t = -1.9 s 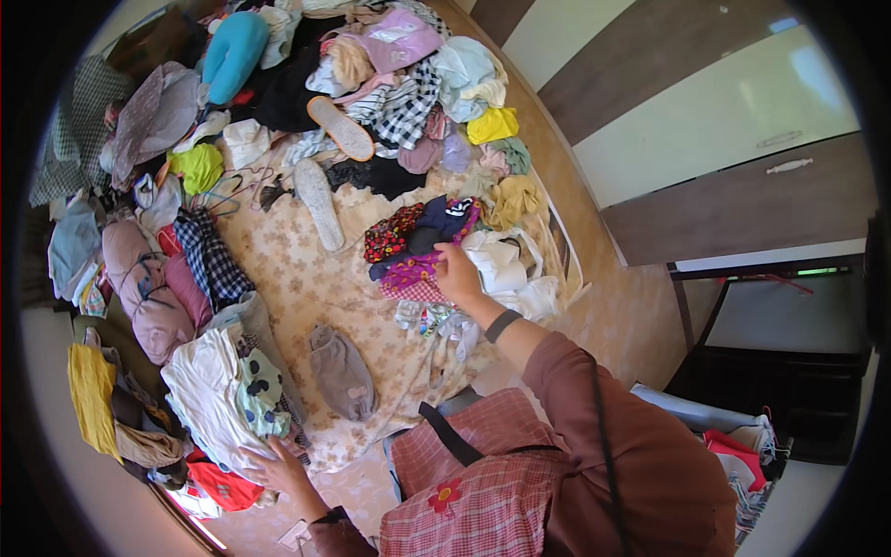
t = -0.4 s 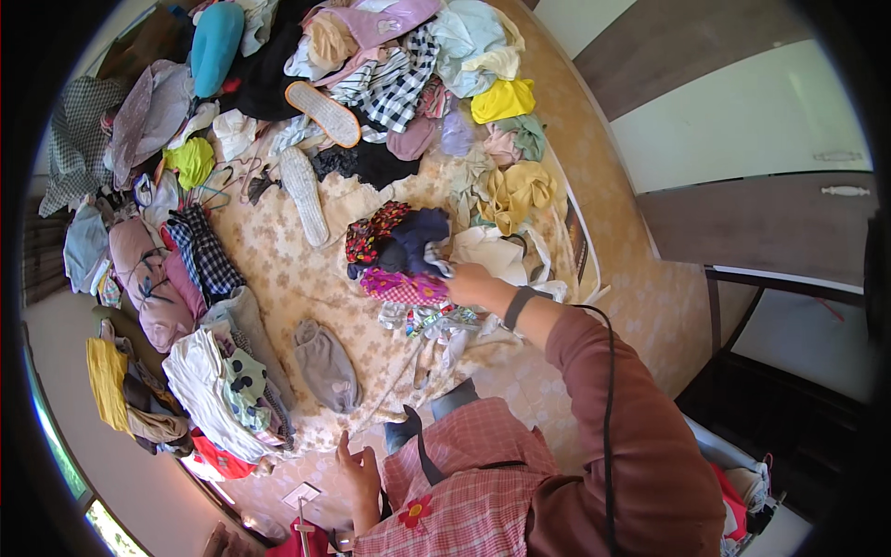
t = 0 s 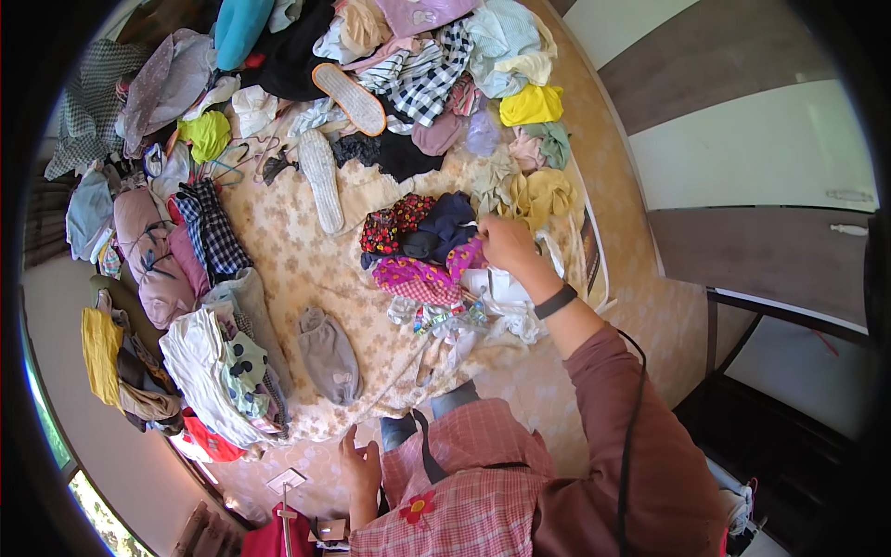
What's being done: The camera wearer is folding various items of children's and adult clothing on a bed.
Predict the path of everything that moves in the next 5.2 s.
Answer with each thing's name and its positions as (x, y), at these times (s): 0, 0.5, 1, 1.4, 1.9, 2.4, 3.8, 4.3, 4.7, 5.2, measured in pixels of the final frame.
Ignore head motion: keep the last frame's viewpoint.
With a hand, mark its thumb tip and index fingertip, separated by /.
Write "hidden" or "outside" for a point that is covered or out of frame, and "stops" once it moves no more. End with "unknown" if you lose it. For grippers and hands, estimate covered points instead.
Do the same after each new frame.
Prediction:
black and white checkered pants: (429, 81) (429, 81) (429, 81) (429, 81) (429, 81) (419, 88) (353, 373) (388, 342) (349, 327) (318, 339)
magenta flower-print cloth: (429, 270) (428, 293) stops
small black garment: (406, 156) (402, 159) (394, 225) (403, 205) (463, 178) (441, 196) stops
mauve cloth: (437, 134) (420, 134) (429, 213) (477, 272) stops
small navy cloth: (445, 228) (412, 279) stops
left hand: (373, 445)/(354, 428) (389, 463)/(370, 451) (384, 450)/(369, 435) (382, 458)/(368, 445) (382, 460)/(368, 448) (397, 467)/(386, 457) (326, 400)/(332, 392) (320, 430)/(327, 407) (319, 340)/(243, 293) (89, 415)/(112, 417)
right hand: (487, 239)/(486, 234) (427, 151)/(420, 123) (435, 255)/(433, 247) (437, 194)/(437, 181) (518, 196)/(527, 189) (402, 125)/(420, 127) (365, 424)/(363, 405) (452, 224)/(438, 224) (467, 522)/(367, 504) (536, 168)/(527, 140)

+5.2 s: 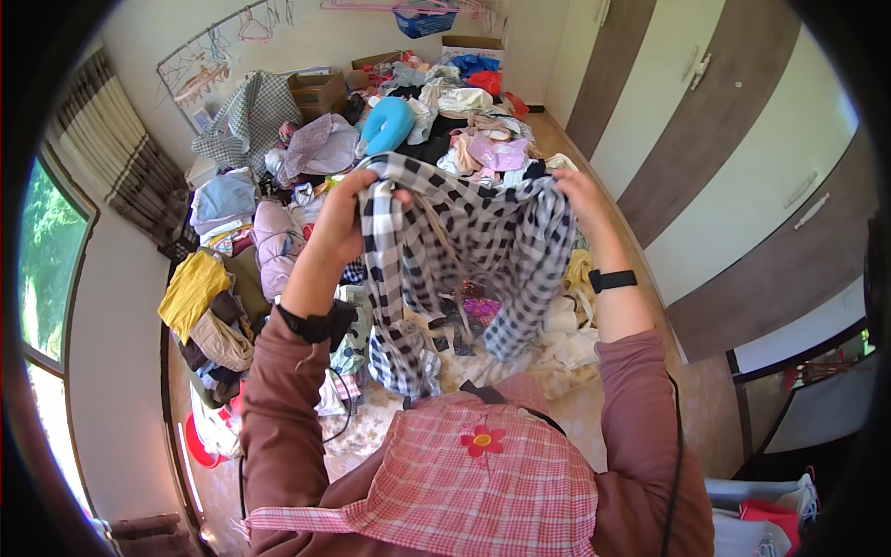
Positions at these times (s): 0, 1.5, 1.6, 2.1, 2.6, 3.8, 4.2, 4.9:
black and white checkered pants: (466, 244) (462, 190) (496, 224) (490, 245) (462, 211) (429, 130) (364, 47) (511, 139)
left hand: (370, 175)/(398, 178) (326, 111)/(337, 118) (389, 162)/(387, 121) (482, 146)/(483, 152) (450, 75)/(473, 75) (341, 4)/(332, 7) unknown
right hand: (556, 184)/(552, 178) (513, 201)/(509, 175) (494, 184)/(494, 169) (516, 229)/(505, 179) (507, 231)/(510, 179) outside unknown

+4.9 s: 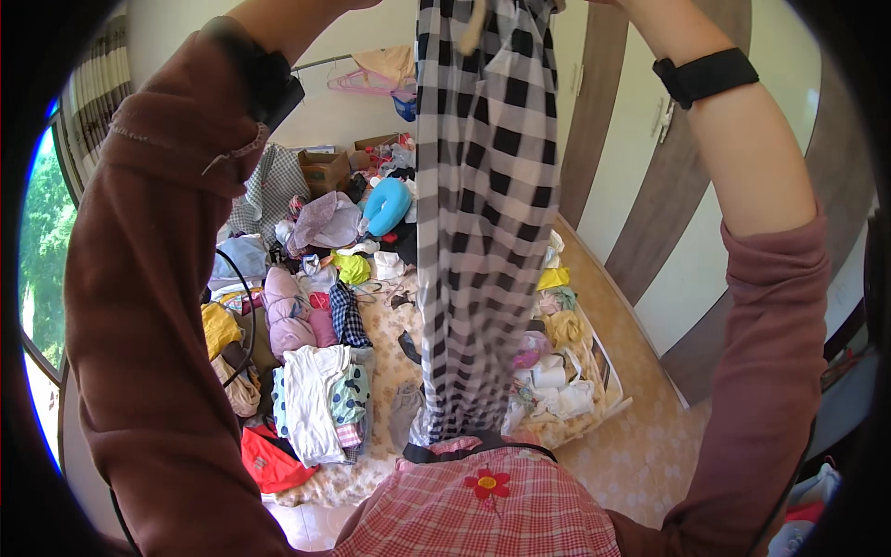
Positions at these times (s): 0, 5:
black and white checkered pants: (484, 209) (550, 358)
left hand: outside (393, 373)/(398, 374)

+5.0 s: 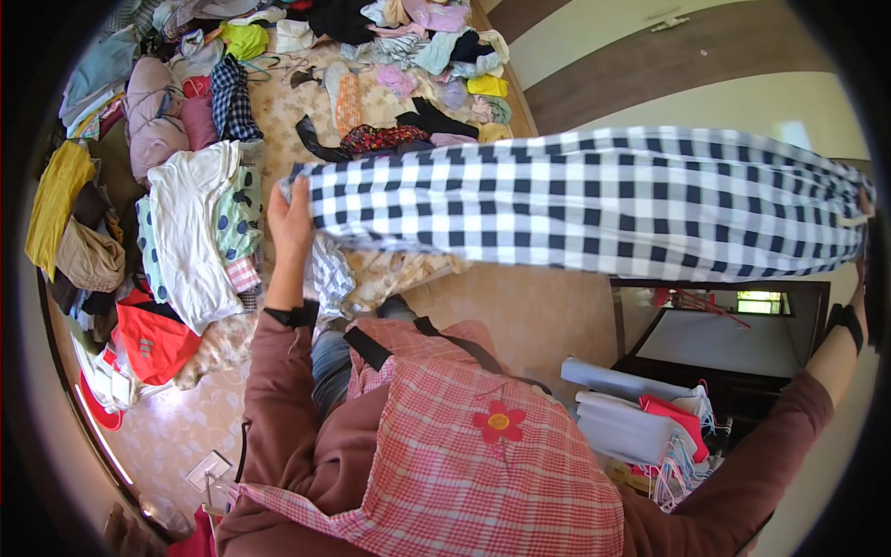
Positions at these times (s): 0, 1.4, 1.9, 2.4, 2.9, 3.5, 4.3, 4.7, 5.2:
black and white checkered pants: (571, 202) (428, 212) (410, 224) (423, 213) (363, 240) (357, 247) (150, 155) (186, 229) (175, 235)
left hand: (302, 179)/(306, 180) (352, 230)/(342, 223) (308, 253)/(277, 258) (322, 266)/(315, 265) (294, 262)/(318, 269) (322, 262)/(322, 263) (144, 254)/(146, 242) (200, 286)/(203, 283) (236, 269)/(206, 248)

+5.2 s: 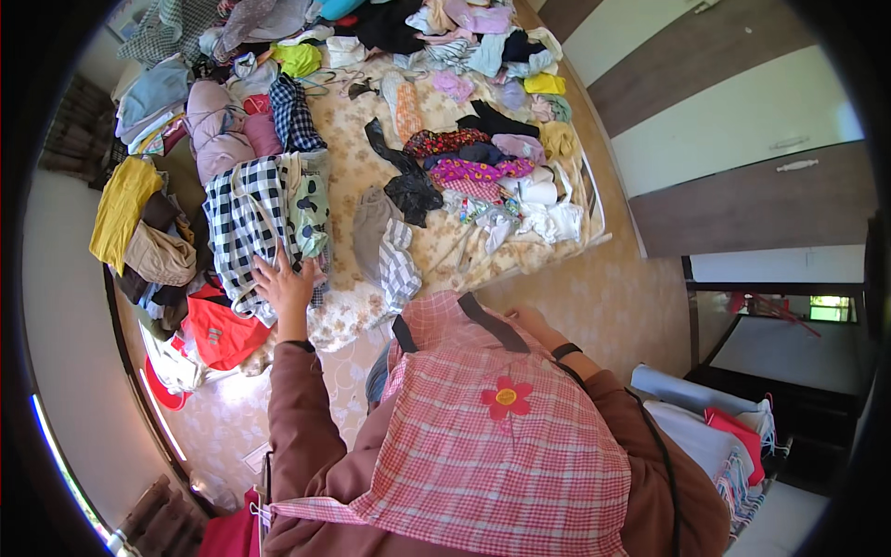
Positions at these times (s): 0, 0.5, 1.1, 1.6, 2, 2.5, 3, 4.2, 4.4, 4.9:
magenta flower-print cloth: (477, 170) (477, 170) (477, 170) (477, 170) (482, 165) (480, 96) (467, 93) stops
small black garment: (497, 121) (497, 121) (497, 121) (497, 121) (497, 121) (528, 118) (540, 104) stops
mauve cloth: (518, 146) (518, 146) (518, 146) (518, 146) (518, 146) (537, 98) (541, 88) stops
black cloth with red flowers: (444, 141) (444, 141) (444, 141) (444, 141) (459, 130) hidden hidden hidden hidden hidden
small navy cloth: (473, 153) (473, 153) (473, 153) (473, 153) (469, 150) (455, 127) (444, 126) hidden hidden hidden
red gingham cloth: (473, 188) (473, 188) (473, 188) (473, 188) (483, 164) (486, 117) stops
grey sleeve cover: (372, 230) (372, 230) (388, 163) (379, 118) (393, 116) (394, 96) stops
grey and white striped cloth: (398, 262) (398, 262) (415, 163) (409, 140) (414, 137) (409, 93) stops
mustard yellow garment: (558, 139) (558, 139) (558, 139) (558, 139) (558, 139) (558, 139) (558, 139) (524, 147) (507, 147) (529, 152)
peach cloth: (542, 109) (542, 109) (542, 109) (542, 109) (542, 109) (542, 109) (542, 109) (542, 109) (542, 109) (518, 109)
colorful clear plastic packet: (480, 213) (480, 213) (480, 213) (480, 213) (495, 182) (499, 143) (510, 136) (510, 136) hidden hidden
left hand: (308, 262)/(280, 242) (397, 279)/(359, 249) (384, 175)/(379, 165) (393, 172)/(375, 151) (422, 172)/(398, 168) (423, 155)/(411, 133) (461, 280)/(457, 273) (450, 252)/(445, 251) (444, 246)/(440, 243) (452, 266)/(449, 266)
right hand: (503, 320)/(507, 315) (521, 341)/(519, 341) (527, 310)/(524, 312) (485, 225)/(490, 233) (462, 185)/(462, 194) (475, 200)/(488, 188) (525, 270)/(521, 261) (484, 173)/(484, 171) (507, 140)/(507, 149) (507, 122)/(507, 128)

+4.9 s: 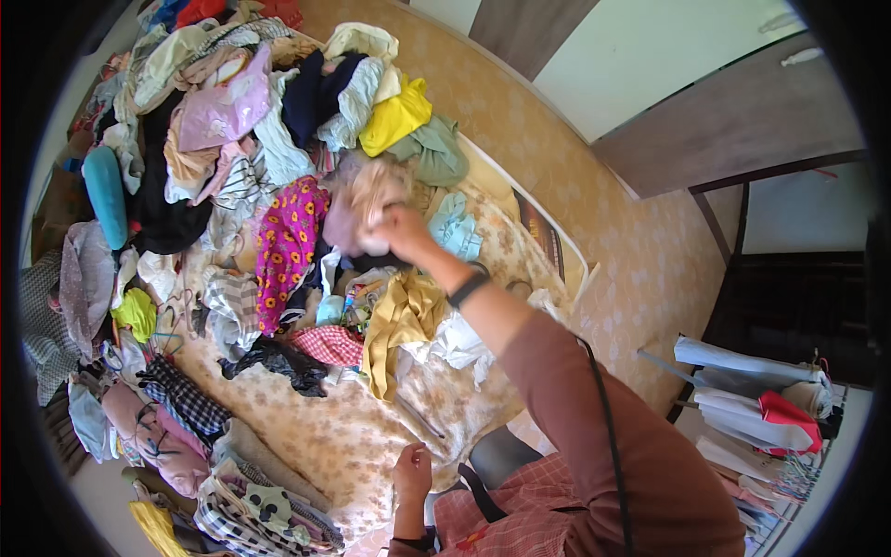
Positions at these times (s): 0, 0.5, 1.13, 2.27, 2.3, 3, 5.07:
peach cloth: (376, 198) (361, 319) (361, 303) (361, 303) (361, 303) hidden hidden
sage green cloth: (434, 149) (434, 149) (427, 136) (341, 524) (338, 532) (311, 493) (326, 328)
light blue checked garment: (352, 104) (352, 104) (352, 104) (352, 104) (352, 104) (352, 104) (375, 367)
bright yellow garment: (395, 116) (395, 116) (395, 116) (395, 116) (395, 116) (395, 116) (363, 263)
cream garment: (362, 45) (362, 45) (362, 45) (362, 45) (362, 45) (362, 45) (395, 268)
left hand: (425, 452)/(422, 445) (414, 452)/(411, 442) (440, 481)/(436, 475) (371, 496)/(329, 486) (362, 505)/(333, 496) (291, 524)/(276, 511) (400, 526)/(395, 517)
right hand: (374, 229)/(381, 233) (393, 326)/(375, 311) (426, 162)/(443, 131) (358, 467)/(342, 461) (357, 474)/(342, 463) (309, 416)/(291, 403) (393, 331)/(410, 307)

